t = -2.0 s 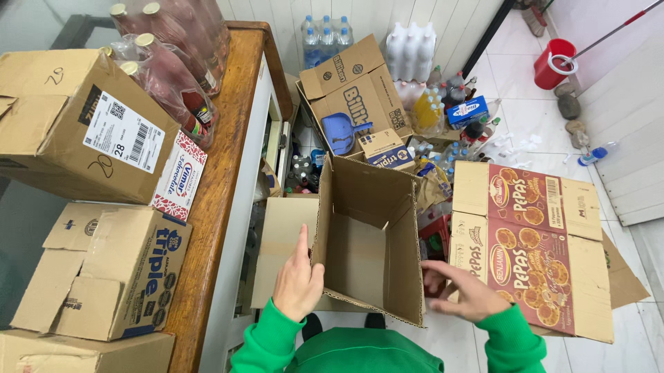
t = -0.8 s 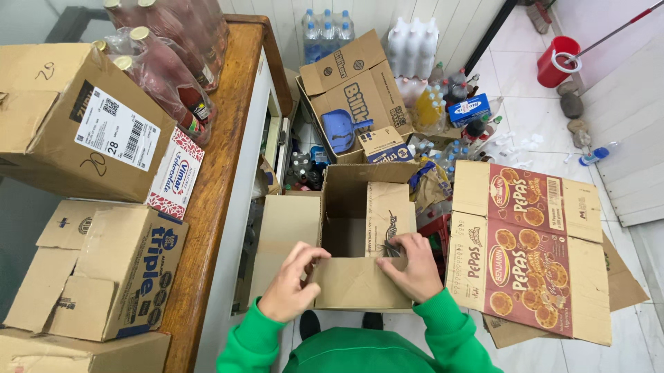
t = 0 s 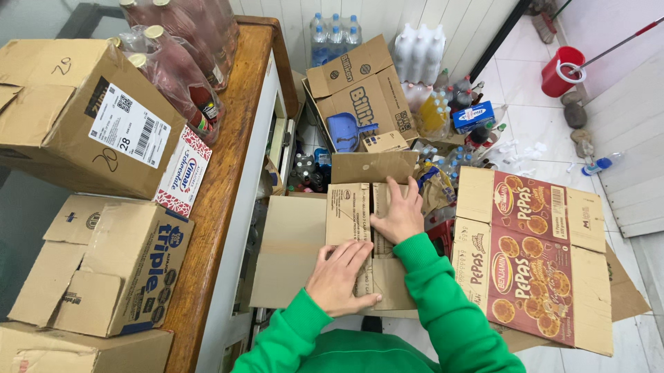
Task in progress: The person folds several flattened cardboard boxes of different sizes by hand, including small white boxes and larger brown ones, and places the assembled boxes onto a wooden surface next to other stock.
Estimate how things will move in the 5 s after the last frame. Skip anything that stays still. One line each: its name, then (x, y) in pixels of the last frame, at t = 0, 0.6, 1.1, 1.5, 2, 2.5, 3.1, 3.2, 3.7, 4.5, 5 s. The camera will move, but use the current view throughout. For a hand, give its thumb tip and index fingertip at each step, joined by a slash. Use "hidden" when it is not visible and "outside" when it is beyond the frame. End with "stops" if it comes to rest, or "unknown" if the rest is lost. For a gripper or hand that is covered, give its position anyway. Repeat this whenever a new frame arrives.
plain brown cardboard box: (371, 240) (375, 242) (376, 245) (374, 245) (370, 244) (367, 244) (365, 237) (369, 217) (367, 206) (358, 241) (360, 243)
left hand: (379, 297)/(372, 247) (373, 190)/(354, 158) (365, 184)/(356, 186) (356, 211)/(342, 194) (353, 217)/(340, 186) (324, 217)/(312, 194) (304, 240)/(311, 219) (300, 235)/(307, 216) (305, 243)/(307, 212) (305, 265)/(313, 246) (323, 302)/(310, 313)
right hand: (372, 216)/(390, 178) (382, 214)/(389, 182) (392, 211)/(408, 182) (399, 212)/(410, 180) (365, 214)/(387, 183) (398, 209)/(418, 188) (438, 233)/(414, 222) (448, 230)/(416, 225) (444, 235)/(413, 220) (408, 283)/(402, 267) (412, 191)/(401, 185)

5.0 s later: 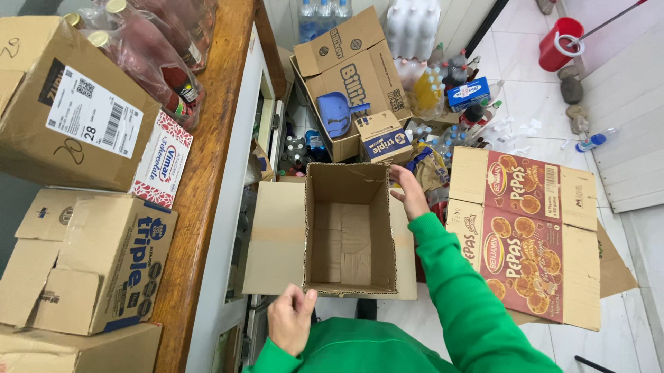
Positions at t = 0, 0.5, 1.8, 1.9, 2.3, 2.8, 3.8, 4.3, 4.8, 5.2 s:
left hand: (313, 289)/(301, 300) (275, 252)/(285, 251) (294, 199)/(305, 185) (293, 198)/(304, 186) (291, 205)/(299, 190) (320, 226)/(310, 200) (320, 228)/(307, 198) (323, 227)/(310, 198) (323, 226)/(324, 198) (323, 224)/(325, 202)
right hand: (402, 173)/(391, 167) (420, 205)/(405, 200) (377, 255)/(365, 237) (353, 255)/(339, 238) (313, 265)/(306, 252) (343, 275)/(340, 261) (358, 275)/(365, 247) (421, 261)/(413, 244) (417, 261)/(412, 243) (424, 257)/(418, 240)

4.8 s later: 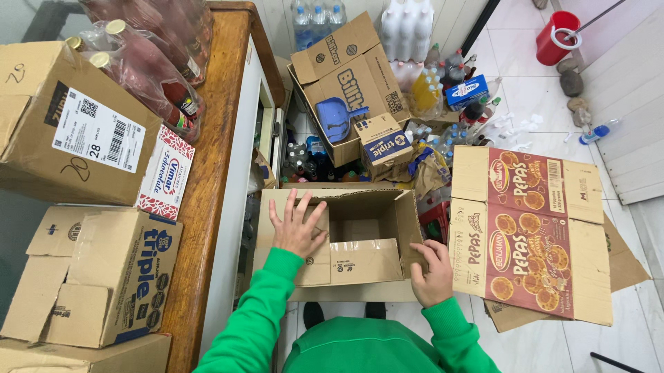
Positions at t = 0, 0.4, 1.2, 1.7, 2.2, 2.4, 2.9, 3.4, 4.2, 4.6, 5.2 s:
plain brown cardboard box: (348, 237) (350, 237) (358, 243) (351, 250) (354, 259) (355, 262) (359, 253) (370, 252) (373, 254) (379, 248) (388, 243)
left hand: (325, 231)/(324, 203) (325, 229)/(325, 207) (374, 260)/(377, 238) (375, 271)/(362, 264) (394, 278)/(376, 268) (392, 274)/(384, 265) (370, 260)/(379, 249) (369, 250)/(385, 243) (373, 252)/(348, 204) (361, 244)/(339, 214) (367, 218)/(394, 184)
right hand: (420, 263)/(414, 245) (427, 259)/(420, 242) (423, 255)/(409, 230) (420, 247)/(412, 239) (398, 232)/(396, 200) (382, 248)/(378, 235) (394, 257)/(397, 245) (386, 262)/(411, 231) (375, 248)/(385, 225) (382, 239)/(397, 209) (400, 224)/(412, 198)

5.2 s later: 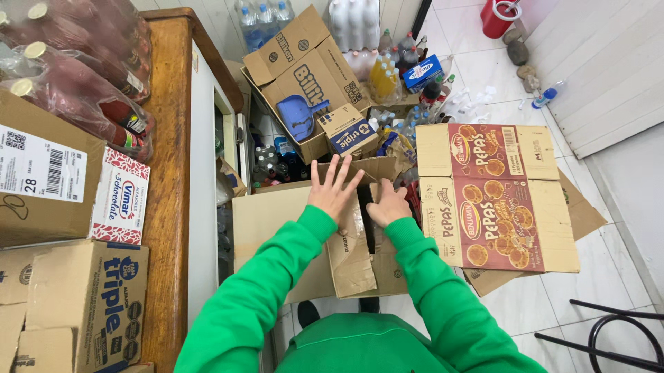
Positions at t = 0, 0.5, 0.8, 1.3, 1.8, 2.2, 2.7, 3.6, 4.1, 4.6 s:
plain brown cardboard box: (364, 230) (370, 239) (371, 239) (372, 243) (369, 243) (369, 244) (363, 243) (358, 237) (350, 233) (341, 213)
left hand: (341, 209)/(361, 172) (344, 233)/(355, 201) (352, 220)/(366, 207) (348, 225)/(363, 209) (351, 235)/(363, 224) (376, 307)/(373, 276) (374, 295)/(369, 272) (351, 283)/(315, 232) (334, 261)/(307, 232) (293, 251)/(298, 228)
right hand: (373, 210)/(382, 183) (381, 202)/(392, 183) (381, 205)/(388, 183) (389, 202)/(389, 181) (361, 203)/(379, 181) (357, 210)/(381, 181) (370, 278)/(373, 249) (366, 240)/(396, 211) (386, 228)/(391, 215) (394, 216)/(381, 204)

